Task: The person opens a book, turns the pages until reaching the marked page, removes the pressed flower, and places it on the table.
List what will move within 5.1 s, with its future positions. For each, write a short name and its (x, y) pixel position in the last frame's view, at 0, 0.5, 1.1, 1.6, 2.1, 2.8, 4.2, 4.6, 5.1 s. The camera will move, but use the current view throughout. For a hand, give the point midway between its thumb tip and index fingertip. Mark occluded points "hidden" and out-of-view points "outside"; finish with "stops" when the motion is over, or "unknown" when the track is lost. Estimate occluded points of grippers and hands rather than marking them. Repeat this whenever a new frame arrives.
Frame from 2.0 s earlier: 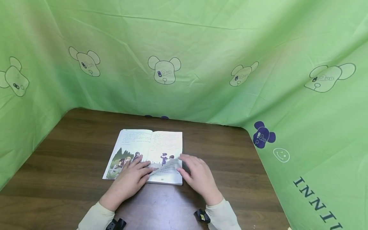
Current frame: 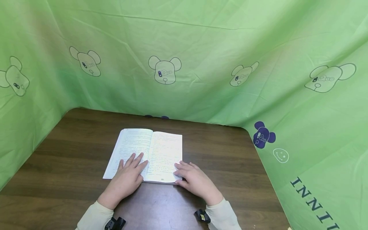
left hand: (153, 167) (155, 168) (162, 175) (161, 174) (161, 173) (159, 167) (153, 162) (153, 165) (155, 166)
right hand: (185, 178) (187, 181) (187, 172) (187, 170) (190, 164) (187, 166) (184, 178) stops

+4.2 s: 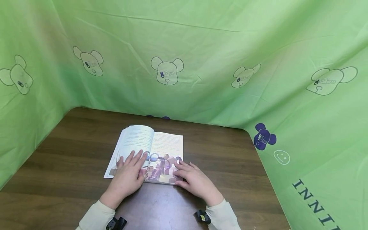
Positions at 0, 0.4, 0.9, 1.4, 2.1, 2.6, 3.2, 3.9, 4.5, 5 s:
left hand: (154, 162) (154, 165) (156, 166) (160, 171) (161, 172) (162, 166) (149, 155) (146, 165) (152, 167) (162, 174)
right hand: (185, 178) (186, 180) (187, 179) (186, 173) (187, 169) (193, 163) (185, 179) stops

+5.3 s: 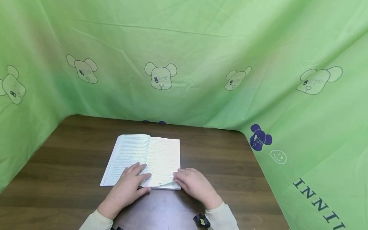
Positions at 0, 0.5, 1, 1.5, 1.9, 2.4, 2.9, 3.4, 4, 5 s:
left hand: (160, 182) (160, 180) (160, 179) (158, 172) (152, 163) (150, 162) (152, 166) (150, 169) (154, 172) (157, 175)
right hand: (184, 179) (184, 178) (184, 175) (188, 168) (183, 176) (181, 182) (182, 181) (183, 182) (185, 181) (185, 165)

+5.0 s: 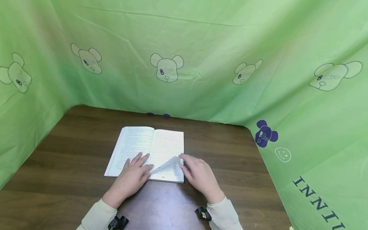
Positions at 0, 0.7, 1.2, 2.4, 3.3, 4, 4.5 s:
left hand: (161, 170) (150, 154) (153, 159) (159, 169) (162, 171) (153, 156) (157, 162)
right hand: (190, 161) (185, 176) (186, 176) (190, 177) (189, 162) (185, 176) (185, 176)

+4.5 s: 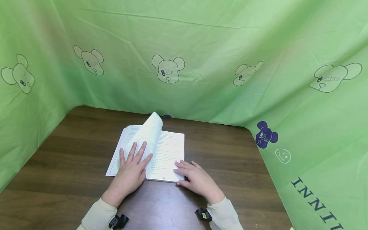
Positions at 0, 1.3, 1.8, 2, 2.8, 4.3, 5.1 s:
left hand: (158, 162) (160, 171) (163, 175) (163, 175) (160, 164) (157, 165) (162, 169)
right hand: (186, 176) (188, 179) (188, 173) (188, 172) (190, 163) (185, 177) (186, 177)

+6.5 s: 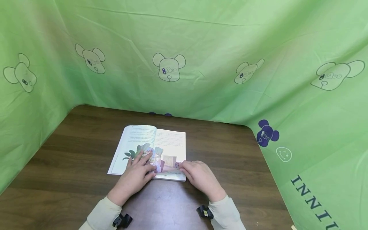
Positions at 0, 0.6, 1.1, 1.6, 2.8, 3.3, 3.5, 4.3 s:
left hand: (165, 172) (163, 168) (157, 153) (159, 157) (160, 164) (161, 165) (163, 168) (165, 171)
right hand: (189, 169) (193, 159) (187, 174) (188, 175) (188, 175) (190, 176) (191, 176) (190, 167)

